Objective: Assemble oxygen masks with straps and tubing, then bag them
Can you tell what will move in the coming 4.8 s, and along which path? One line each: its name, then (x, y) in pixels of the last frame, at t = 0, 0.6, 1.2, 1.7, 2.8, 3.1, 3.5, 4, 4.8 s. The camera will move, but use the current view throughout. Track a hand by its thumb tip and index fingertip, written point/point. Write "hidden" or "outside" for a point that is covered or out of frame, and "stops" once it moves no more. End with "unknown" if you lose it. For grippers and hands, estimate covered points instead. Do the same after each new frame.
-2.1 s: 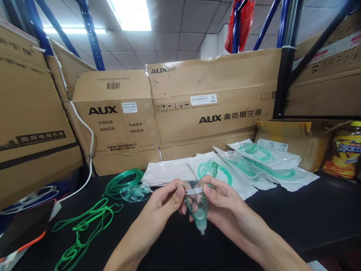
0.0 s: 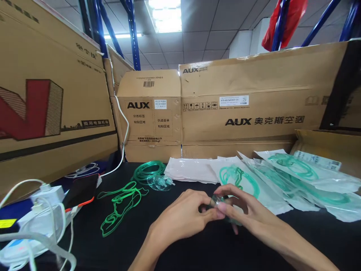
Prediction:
clear oxygen mask: (221, 206) (217, 221) (222, 221) (230, 214) (229, 219) (234, 209) (234, 194) (232, 191) (233, 189)
green elastic strap: (121, 193) (132, 194) (213, 202) (209, 210) (218, 216) (218, 208) (221, 199) (224, 202) (227, 203)
left hand: (224, 216)/(221, 217) (142, 189)/(138, 192) (209, 195)/(214, 191) (211, 207)/(215, 205) (209, 225)/(209, 231) (215, 195)/(215, 194) (218, 180)/(214, 179) (226, 185)/(218, 181) (228, 183)/(224, 184)
right hand: (218, 205)/(214, 197) (217, 227)/(209, 213) (225, 232)/(214, 211) (231, 221)/(224, 204) (230, 227)/(223, 209) (233, 214)/(227, 199) (233, 189)/(225, 180) (232, 185)/(225, 171) (233, 185)/(229, 173)

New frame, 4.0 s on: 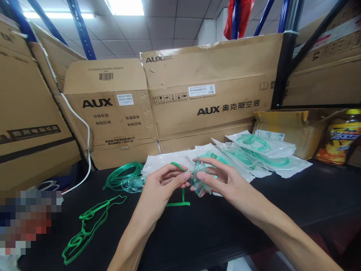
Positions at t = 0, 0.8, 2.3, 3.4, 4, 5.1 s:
clear oxygen mask: (199, 178) (200, 176) (204, 171) (185, 164) (201, 174) (206, 168)
green elastic strap: (180, 193) (183, 193) (188, 197) (186, 184) (188, 198) (205, 192)
left hand: (193, 174)/(188, 172) (195, 172)/(193, 173) (196, 173)/(192, 184) (185, 169)/(171, 178) (196, 179)/(190, 172) (184, 177)/(184, 182)
right hand: (197, 173)/(194, 161) (198, 173)/(197, 161) (197, 174)/(202, 160) (198, 181)/(199, 186) (197, 172)/(198, 162) (202, 174)/(199, 165)

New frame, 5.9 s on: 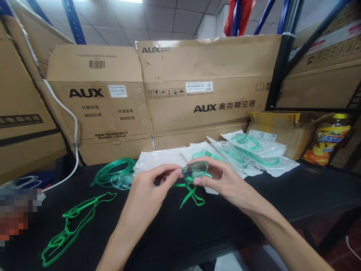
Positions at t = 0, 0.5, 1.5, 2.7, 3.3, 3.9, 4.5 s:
clear oxygen mask: (195, 172) (194, 180) (179, 179) (218, 152) (193, 189) stops
green elastic strap: (191, 193) (188, 190) (193, 166) (182, 165) (168, 199) stops
left hand: (181, 172)/(182, 172) (184, 175)/(182, 173) (183, 178)/(180, 171) (166, 180)/(163, 179) (129, 220)/(131, 225) (123, 229)/(123, 228) (121, 220)/(125, 212)
right hand: (193, 181)/(189, 167) (196, 164)/(184, 170) (216, 154)/(214, 159) (218, 149)/(217, 149) (186, 195)/(182, 186) stops

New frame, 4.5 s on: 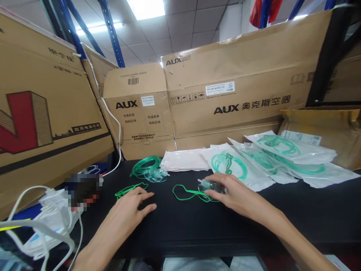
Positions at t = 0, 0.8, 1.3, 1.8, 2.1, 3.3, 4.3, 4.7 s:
clear oxygen mask: (212, 187) (210, 194) (208, 193) (208, 193) (219, 182) (228, 177) (239, 170) (269, 162)
green elastic strap: (191, 193) (187, 201) (187, 200) (187, 200) (196, 194) (227, 205) (229, 199) (263, 203)
coiled green oxygen tubing: (146, 166) (150, 165) (146, 159) (135, 131) (145, 105) (186, 183) (189, 191) (192, 191)
left hand: (153, 204)/(155, 198) (161, 156)/(156, 155) (151, 145)/(149, 145) (144, 110)/(138, 111) (158, 73)/(151, 72) (168, 162)/(166, 162) (173, 184)/(168, 177) (216, 210)/(207, 191)
right hand: (206, 191)/(203, 182) (206, 201)/(200, 188) (205, 200)/(200, 188) (205, 199)/(200, 187) (214, 181)/(213, 175) (224, 182)/(214, 170) (231, 175)/(225, 165) (256, 157)/(252, 157)

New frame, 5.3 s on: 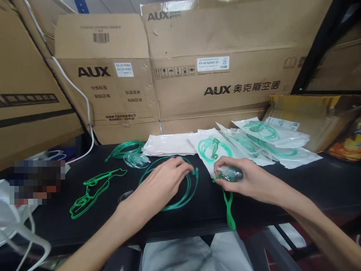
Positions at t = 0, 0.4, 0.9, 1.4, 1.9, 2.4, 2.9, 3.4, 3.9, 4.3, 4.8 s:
clear oxygen mask: (230, 174) (210, 172) (196, 168) (193, 162) (211, 165) (204, 165) (213, 163) (206, 165) (199, 170) (200, 173) (202, 168)
green elastic strap: (228, 206) (222, 202) (220, 201) (219, 199) (217, 198) (207, 191) (218, 188) (213, 192) (207, 196) (209, 201) (212, 194)
coiled green oxygen tubing: (170, 184) (168, 188) (168, 185) (164, 193) (185, 180) (186, 185) (183, 185) (183, 184) (181, 184) (181, 185) (180, 190)
left hand: (185, 174)/(193, 174) (195, 165)/(198, 168) (185, 161)/(193, 163) (185, 162)/(193, 165) (152, 160)/(149, 163) (180, 211)/(168, 213) (149, 204)/(161, 200) (175, 169)/(177, 170) (178, 169)/(183, 164) (182, 171)/(185, 168) (183, 168)/(186, 165)
right hand: (217, 180)/(215, 175) (202, 181)/(195, 168) (193, 169)/(186, 163) (191, 172)/(183, 163) (211, 167)/(201, 160) (188, 171)/(193, 158) (198, 162)/(202, 158) (193, 168)/(193, 160) (189, 174)/(188, 172) (190, 174)/(189, 167) (192, 173)/(193, 169)

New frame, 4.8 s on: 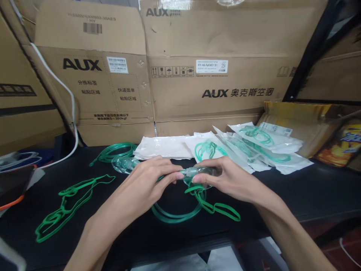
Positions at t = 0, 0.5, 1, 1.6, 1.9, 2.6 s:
green elastic strap: (213, 205) (199, 209) (206, 216) (216, 207) (207, 191) (211, 212)
left hand: (181, 175)/(184, 172) (180, 169)/(181, 169) (179, 170)/(184, 178) (182, 172)/(185, 184) (179, 176)/(176, 193) (178, 171)/(185, 175)
right hand: (191, 182)/(191, 176) (191, 170)/(197, 183) (194, 173)/(194, 179) (191, 179)/(185, 170) (193, 186)/(188, 165) (189, 178)/(188, 179)

